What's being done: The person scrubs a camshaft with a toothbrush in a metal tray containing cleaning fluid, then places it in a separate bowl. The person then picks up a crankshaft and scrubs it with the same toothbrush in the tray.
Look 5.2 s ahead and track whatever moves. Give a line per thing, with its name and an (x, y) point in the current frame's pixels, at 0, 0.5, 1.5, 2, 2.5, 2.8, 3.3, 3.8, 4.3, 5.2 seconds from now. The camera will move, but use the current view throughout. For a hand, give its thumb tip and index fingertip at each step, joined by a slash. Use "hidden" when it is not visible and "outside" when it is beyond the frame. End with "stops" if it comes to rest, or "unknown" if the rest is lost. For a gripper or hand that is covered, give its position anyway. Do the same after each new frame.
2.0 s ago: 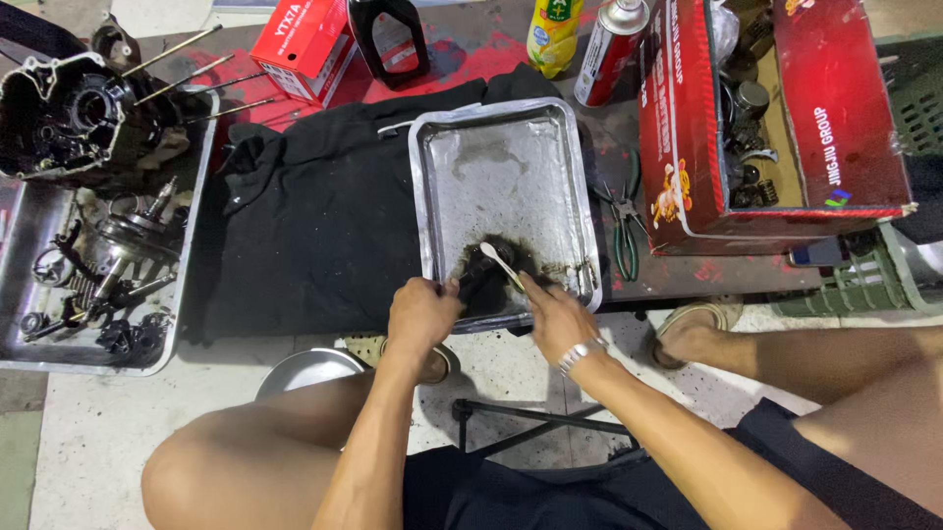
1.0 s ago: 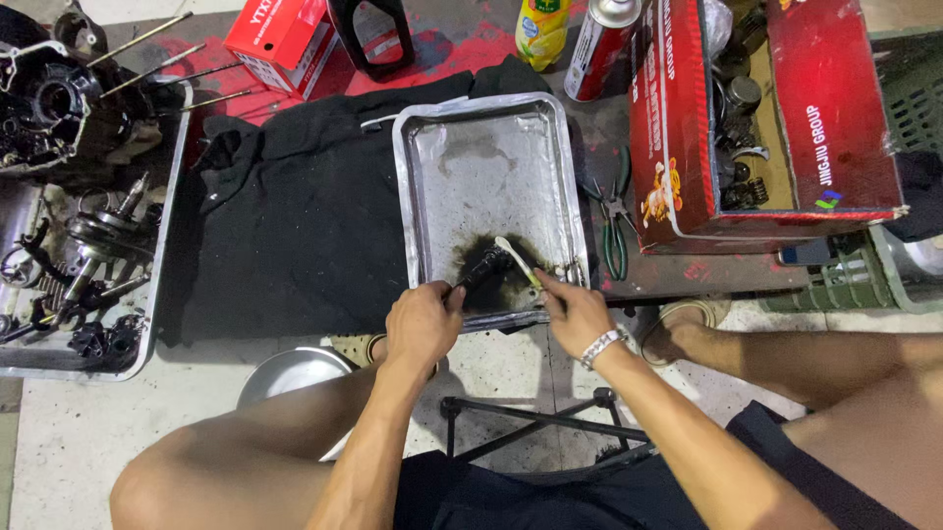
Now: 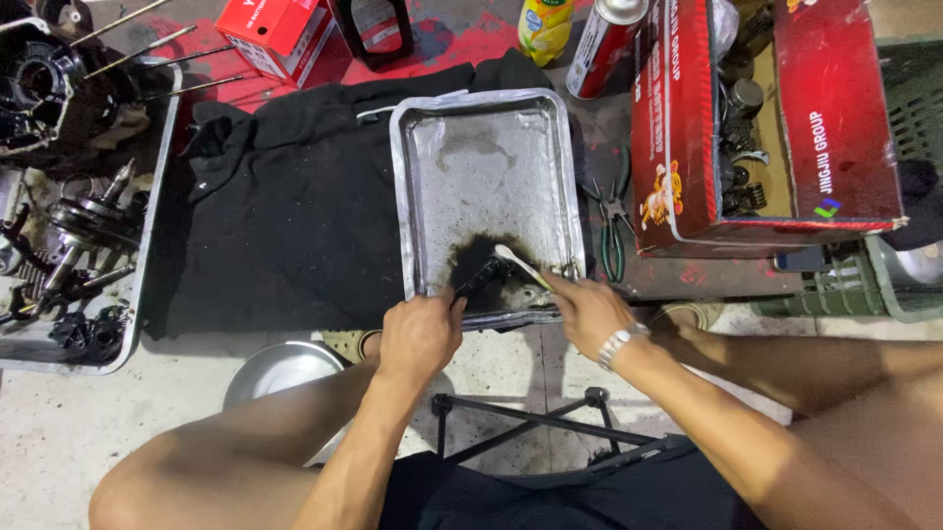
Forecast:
white and green toothbrush: (530, 271) (531, 267) (543, 267) (521, 277) (512, 283) (513, 280) (494, 290) (497, 272) (543, 274) (516, 245)
dark metal camshaft with gear end: (467, 287) (473, 292) (462, 295) (464, 282) (459, 288) (461, 286) (460, 277) (459, 274) (468, 281) (462, 262)
left hand: (464, 300)/(448, 309) (474, 296)/(463, 308) (464, 295)/(450, 305) (466, 292)/(453, 305) (464, 293)/(452, 304) (465, 293)/(453, 303) (457, 282)/(456, 300) (447, 282)/(460, 303) (451, 286)/(468, 315) (451, 270)/(443, 289)
right hand: (559, 297)/(543, 265) (558, 292)/(542, 263) (572, 308)/(559, 273) (547, 318)/(537, 287) (535, 312)/(524, 279) (533, 314)/(520, 282) (529, 325)/(512, 286) (520, 313)/(507, 280) (565, 300)/(554, 268) (536, 278)/(528, 248)

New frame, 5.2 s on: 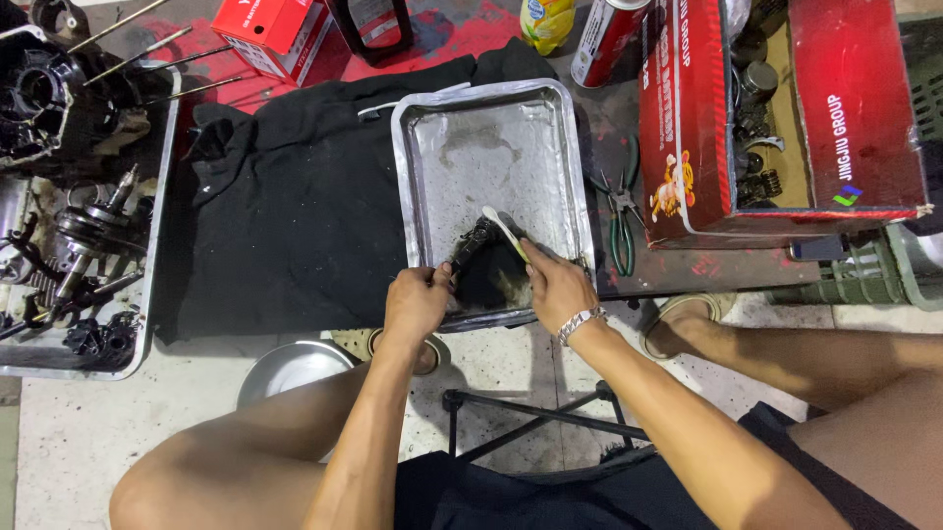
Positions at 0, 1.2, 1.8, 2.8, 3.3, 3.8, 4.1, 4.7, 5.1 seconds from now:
white and green toothbrush: (513, 238) (495, 239) (531, 271) (508, 252) (509, 248) (489, 272) (482, 275) (482, 280) (500, 258)
left hand: (447, 266)/(440, 285) (430, 262)/(437, 284) (444, 271)/(440, 281) (444, 265)/(452, 290) (443, 263)/(451, 289) (443, 263)/(450, 289) (439, 265)/(446, 288) (406, 246)/(426, 282) (423, 272)/(438, 298)
right hand: (534, 272)/(526, 241) (520, 270)/(508, 237) (553, 305)/(540, 273) (543, 286)/(522, 250) (546, 284)/(525, 247) (518, 308)/(506, 273) (510, 309)/(496, 280) (506, 317)/(490, 285) (526, 287)/(514, 256)

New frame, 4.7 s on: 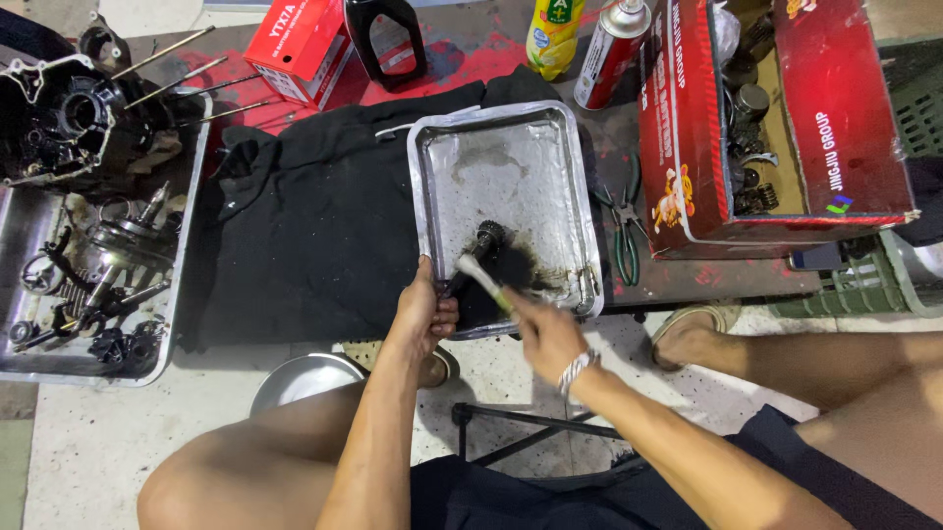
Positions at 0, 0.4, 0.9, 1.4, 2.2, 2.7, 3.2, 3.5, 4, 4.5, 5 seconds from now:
white and green toothbrush: (492, 287) (509, 267) (504, 278) (480, 314) (525, 279) (537, 280) (513, 277) (514, 271) (489, 302) (501, 287) (514, 284)
left hand: (422, 256)/(440, 290) (438, 279)/(452, 303) (439, 298)/(448, 313) (443, 304)/(440, 299) (454, 299)/(445, 305) (451, 287)/(449, 302) (454, 290)/(445, 296) (457, 292)/(448, 299) (458, 296)/(449, 301) (462, 298)/(451, 307) (463, 301)/(448, 310)
right hand: (515, 322)/(500, 292) (534, 294)/(522, 265) (523, 314)/(508, 285) (518, 337)/(497, 306) (550, 307)/(536, 272) (556, 308)/(543, 276) (532, 309)/(518, 276) (530, 307)/(517, 277) (525, 329)/(505, 297) (526, 324)/(508, 291) (532, 315)/(517, 284)

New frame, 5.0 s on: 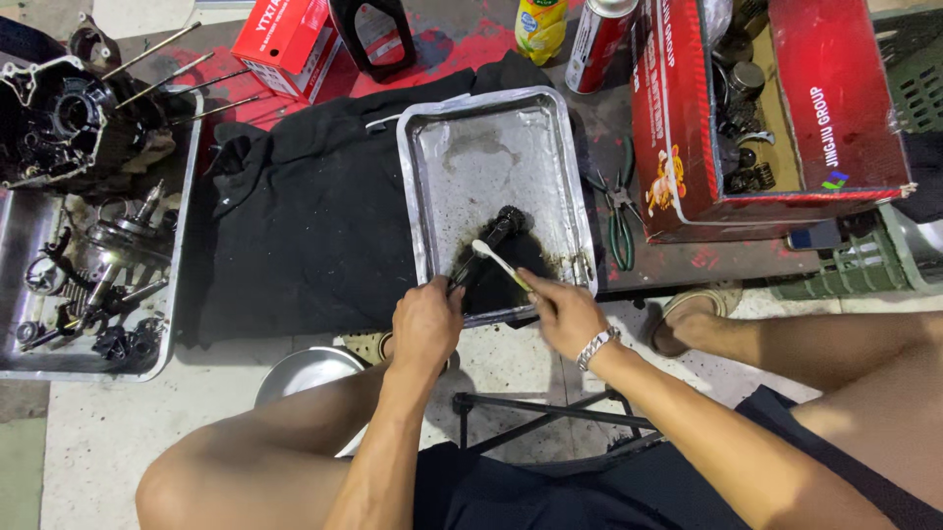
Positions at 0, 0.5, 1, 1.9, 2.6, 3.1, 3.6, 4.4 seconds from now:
white and green toothbrush: (510, 271) (521, 258) (524, 258) (515, 256) (532, 241) (546, 256) (559, 249) (541, 253)
left hand: (459, 289)/(445, 298) (464, 286)/(451, 296) (468, 288)/(457, 294) (463, 281)/(459, 298) (463, 292)/(455, 290) (437, 290)/(429, 284) (496, 262)/(485, 246) (503, 244)/(497, 235)
right hand: (529, 302)/(513, 271) (543, 292)/(528, 259) (547, 284)/(534, 253) (540, 286)/(529, 256) (559, 271)/(543, 241) (565, 280)/(557, 254) (575, 283)/(567, 256) (565, 290)/(554, 251)

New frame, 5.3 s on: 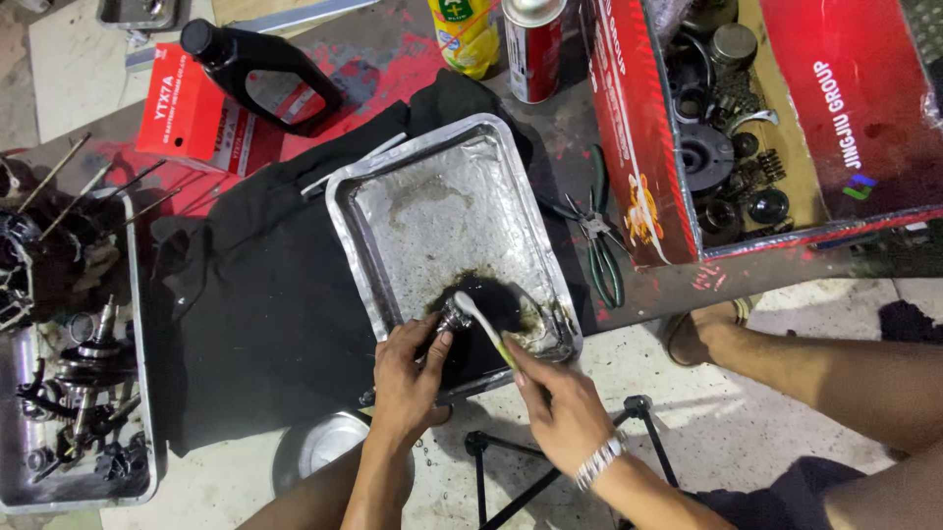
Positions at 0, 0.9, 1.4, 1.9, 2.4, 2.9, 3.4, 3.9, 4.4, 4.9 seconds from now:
white and green toothbrush: (492, 334) (496, 333) (489, 332) (491, 342) (489, 329) (497, 345) (472, 349) (484, 352) (479, 344) (475, 345)
dark metal camshaft with gear end: (429, 339) (426, 328) (425, 334) (421, 334) (429, 340) (421, 348) (396, 386) (385, 383) stops
left hand: (447, 337)/(437, 317) (441, 332)/(433, 314) (434, 333)/(431, 321) (437, 338)/(423, 307) (451, 340)/(429, 309) (446, 337)/(423, 311) (448, 349)/(423, 324) (429, 349)/(407, 325) stops
right hand: (515, 368)/(501, 330) (518, 375)/(508, 337) (515, 369)/(503, 338) (514, 373)/(503, 340) (510, 366)/(499, 336) (525, 385)/(512, 355) (507, 393)/(489, 351) (522, 392)/(503, 349) (519, 382)/(505, 338) (517, 383)/(502, 341)

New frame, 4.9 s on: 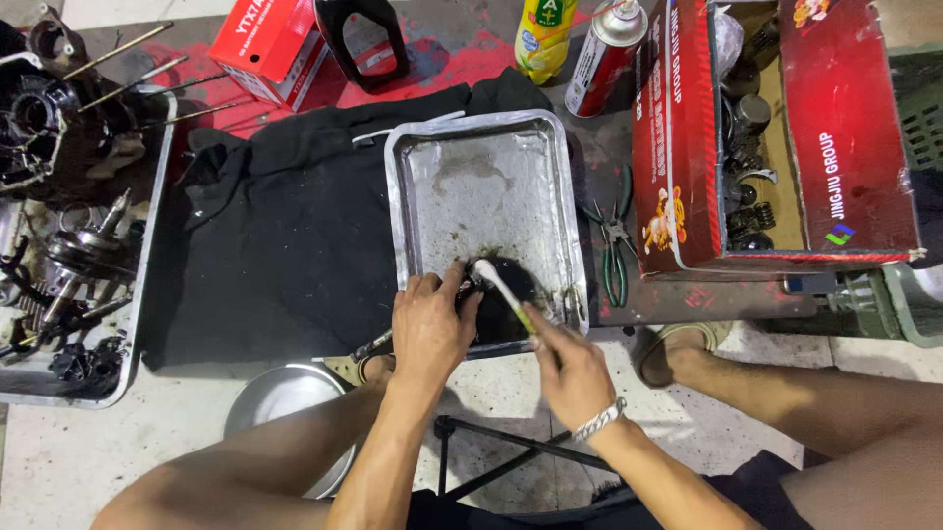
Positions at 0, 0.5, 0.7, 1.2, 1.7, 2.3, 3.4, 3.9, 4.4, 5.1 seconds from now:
white and green toothbrush: (511, 300) (524, 299) (531, 292) (542, 262) (539, 256) (524, 261) (554, 246) (561, 284) (537, 284) (501, 301)
dark metal camshaft with gear end: (427, 312) (431, 311) (435, 308) (480, 312) (478, 314) (474, 315) (488, 307) (462, 289) (469, 281) (465, 274)
left hand: (477, 296)/(459, 262) (478, 296)/(463, 259) (476, 299)/(457, 263) (511, 311)/(493, 283) (516, 322)/(498, 284) (511, 323)/(494, 285) (452, 346)/(454, 352) (436, 313)/(451, 325) (443, 316)/(454, 329) (429, 303)/(445, 314)
right hand: (543, 339)/(537, 301) (547, 337)/(539, 299) (552, 332)/(549, 299) (530, 298)/(536, 295) (529, 296)/(528, 293) (530, 299)/(523, 294) (543, 279)/(550, 282) (572, 314)/(575, 295) (555, 318)/(554, 291) (520, 329)/(509, 303)

